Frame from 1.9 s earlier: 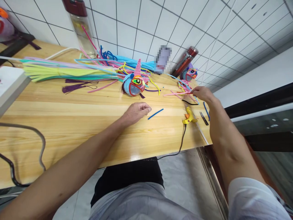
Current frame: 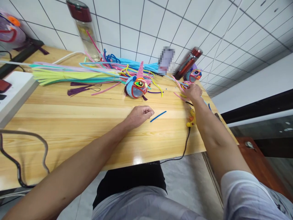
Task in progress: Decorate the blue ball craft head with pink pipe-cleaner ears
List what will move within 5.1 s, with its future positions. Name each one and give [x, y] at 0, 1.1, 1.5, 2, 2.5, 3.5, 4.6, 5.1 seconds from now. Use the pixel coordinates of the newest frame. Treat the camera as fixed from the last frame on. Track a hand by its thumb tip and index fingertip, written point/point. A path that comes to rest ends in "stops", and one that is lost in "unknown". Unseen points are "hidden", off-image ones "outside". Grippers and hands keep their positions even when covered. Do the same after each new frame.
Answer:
long pink pipe cleaner: [179, 86] [140, 107] [132, 101] [142, 108] [140, 113] [149, 133] stops
left hand: [153, 113]/[152, 117] [155, 105]/[152, 110] [152, 99]/[147, 109] [147, 95]/[143, 107] [150, 96]/[143, 106] [140, 88]/[138, 102] [138, 90]/[134, 103] [139, 90]/[133, 101]
right hand: [184, 86]/[187, 87] [153, 111]/[156, 115] [157, 115]/[157, 119] [160, 129]/[160, 134] [161, 137]/[159, 143] [168, 159]/[162, 142] [167, 158]/[164, 162] [166, 159]/[164, 166]

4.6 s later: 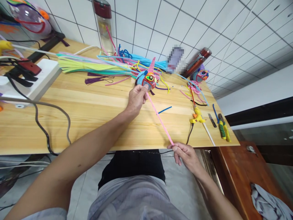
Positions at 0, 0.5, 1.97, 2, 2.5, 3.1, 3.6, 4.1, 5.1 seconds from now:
long pink pipe cleaner: [159, 117] [159, 118] [163, 106] [164, 106] [165, 107] [166, 104] [163, 105] [156, 99] [179, 100]
left hand: [149, 83]/[144, 95] [150, 83]/[144, 93] [174, 117]/[166, 118] [174, 118]/[166, 119] [175, 121]/[165, 119] [176, 119]/[167, 119] [168, 104]/[164, 107] [162, 97]/[157, 100] [157, 104]/[156, 106]
right hand: [172, 146]/[167, 151] [170, 147]/[167, 155] [173, 139]/[166, 145] [173, 139]/[166, 145] [175, 140]/[169, 148] [175, 131]/[166, 132] [177, 111]/[175, 109] [163, 98]/[159, 99] [161, 101]/[159, 102]

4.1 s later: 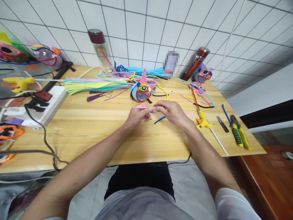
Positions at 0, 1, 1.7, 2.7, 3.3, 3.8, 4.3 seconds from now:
long pink pipe cleaner: [150, 108] [176, 107] [176, 109] [172, 104] [171, 101] [169, 104] [172, 101]
left hand: [154, 107]/[152, 109] [153, 114]/[152, 115] [152, 113]/[150, 119] [153, 113]/[151, 116] [153, 113]/[152, 116] [153, 113]/[152, 114] [150, 112]/[150, 114]

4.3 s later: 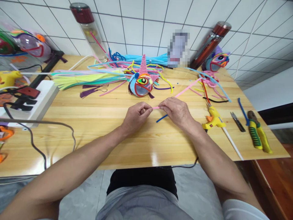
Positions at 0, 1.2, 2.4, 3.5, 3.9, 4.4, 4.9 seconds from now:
long pink pipe cleaner: [178, 95] [177, 93] [179, 83] [186, 88] [184, 90] [183, 88] [181, 90]
right hand: [161, 105]/[159, 109] [159, 107]/[157, 108] [168, 93]/[166, 101] [182, 82]/[174, 97] [179, 82]/[172, 95] [176, 85]/[172, 97] [173, 90]/[168, 98]

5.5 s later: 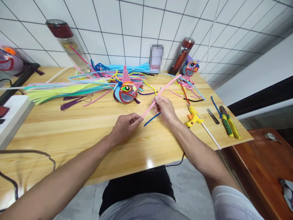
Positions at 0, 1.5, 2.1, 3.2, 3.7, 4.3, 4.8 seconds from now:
long pink pipe cleaner: [161, 93] [160, 93] [163, 91] [164, 94] [162, 99] [162, 100] [165, 106]
left hand: [143, 119]/[141, 123] [143, 121]/[135, 128] [143, 119]/[133, 127] [143, 120]/[139, 127] [144, 124]/[136, 132] [147, 129]/[137, 137] [149, 135]/[140, 143]
right hand: [155, 94]/[153, 103] [153, 95]/[153, 104] [155, 92]/[155, 102] [159, 90]/[155, 101] [164, 86]/[159, 99] [163, 86]/[160, 99] [170, 83]/[170, 96]

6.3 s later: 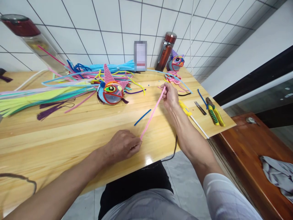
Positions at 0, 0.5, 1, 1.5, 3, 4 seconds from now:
long pink pipe cleaner: [153, 113] [152, 109] [154, 110] [140, 98] [136, 101] [141, 97]
left hand: [139, 140]/[132, 149] [137, 135]/[128, 144] [138, 135]/[129, 145] [131, 122]/[126, 129] [126, 121]/[127, 123] [131, 121]/[130, 117]
right hand: [164, 81]/[163, 87] [164, 76]/[166, 85] [168, 78]/[170, 86] [177, 71]/[178, 78] [177, 93]/[177, 94] [140, 94]/[143, 97]

